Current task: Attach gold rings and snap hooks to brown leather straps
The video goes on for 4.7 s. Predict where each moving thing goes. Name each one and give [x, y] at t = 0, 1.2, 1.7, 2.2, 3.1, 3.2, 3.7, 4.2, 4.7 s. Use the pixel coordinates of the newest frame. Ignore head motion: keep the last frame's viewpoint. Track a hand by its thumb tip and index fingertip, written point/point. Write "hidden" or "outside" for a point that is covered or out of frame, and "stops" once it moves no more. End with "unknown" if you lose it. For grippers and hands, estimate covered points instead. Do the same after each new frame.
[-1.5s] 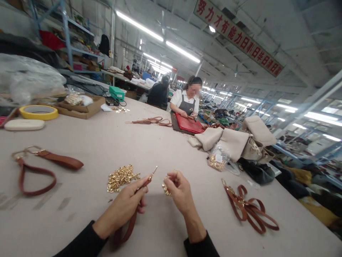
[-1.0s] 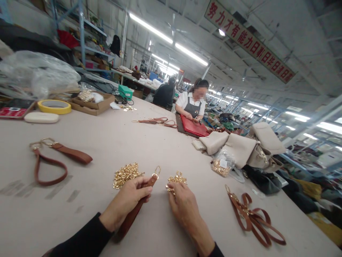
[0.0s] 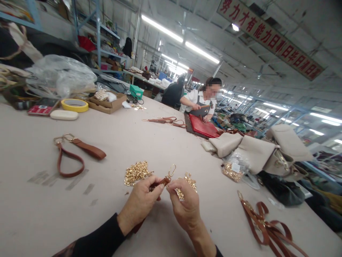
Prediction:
brown leather strap with gold snap hook: [152, 196] [167, 189] [171, 190] [210, 197] [267, 207] stops
brown leather strap with gold snap hook: [87, 148] [87, 148] [87, 148] [87, 148] [112, 187] [114, 191] [95, 195] [130, 198] [139, 204]
right hand: [173, 189]/[169, 192] [171, 192]/[172, 182] [168, 198]/[158, 186] unknown

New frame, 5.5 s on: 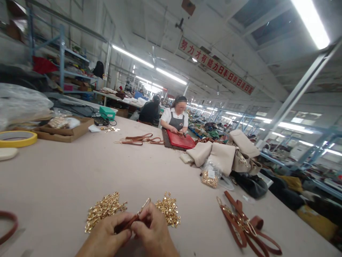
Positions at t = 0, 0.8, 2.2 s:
brown leather strap with gold snap hook: [127, 227] [113, 239] [128, 220]
left hand: [133, 231]/[139, 227] [133, 213]/[139, 204] [135, 211]/[140, 210]
right hand: [136, 224]/[142, 219] [159, 212]/[153, 213] [139, 214]/[136, 217]

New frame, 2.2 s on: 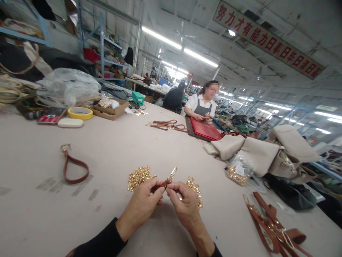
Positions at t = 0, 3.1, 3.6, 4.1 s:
brown leather strap with gold snap hook: [156, 191] [264, 207] stops
brown leather strap with gold snap hook: [75, 168] hidden [164, 179] [162, 191]
right hand: [169, 189]/[166, 191] [121, 216]/[130, 192] [163, 184]/[160, 185] [178, 181]/[175, 181]

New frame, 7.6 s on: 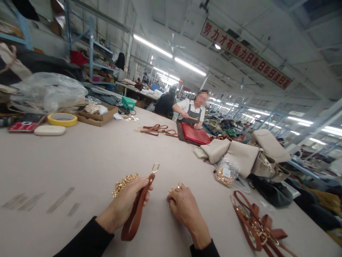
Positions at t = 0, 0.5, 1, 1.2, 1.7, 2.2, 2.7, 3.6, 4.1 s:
brown leather strap with gold snap hook: [137, 208] [143, 206] [139, 203] [140, 202] [145, 193] [145, 188] [148, 200] [150, 198] [153, 195]
left hand: [151, 178]/[154, 181] [157, 191]/[157, 187] [156, 183]/[155, 184] [156, 182]/[153, 187] [155, 184]/[155, 186] [152, 182]/[153, 185] [161, 187]/[162, 189] [161, 193]/[165, 191] [163, 194]/[163, 199]
right hand: [173, 200]/[168, 204] [169, 198]/[164, 196] [167, 204]/[162, 205] [165, 206]/[161, 206] [168, 203]/[163, 202] [165, 197]/[161, 197] [164, 193]/[160, 194] [163, 192]/[161, 193] [162, 192]/[165, 195]

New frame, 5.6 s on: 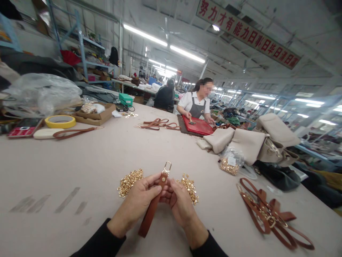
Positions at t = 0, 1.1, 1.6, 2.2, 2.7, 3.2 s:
brown leather strap with gold snap hook: [153, 206] [159, 202] [162, 210] [161, 202] [165, 190] [239, 175]
left hand: [167, 187]/[168, 174] [167, 191]/[167, 175] [171, 198]/[174, 199] [174, 197]/[174, 195] [172, 196]/[172, 197] [161, 180]/[160, 179]
right hand: [171, 178]/[161, 183] [170, 183]/[167, 185] [178, 183]/[173, 180] [177, 187]/[170, 179] [171, 188]/[163, 184] [234, 169]/[226, 166]

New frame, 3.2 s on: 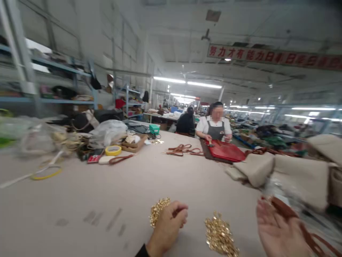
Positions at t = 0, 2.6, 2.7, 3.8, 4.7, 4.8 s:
brown leather strap with gold snap hook: [294, 221] [292, 234] stops
brown leather strap with gold snap hook: [121, 158] hidden [181, 206] [190, 214] stops

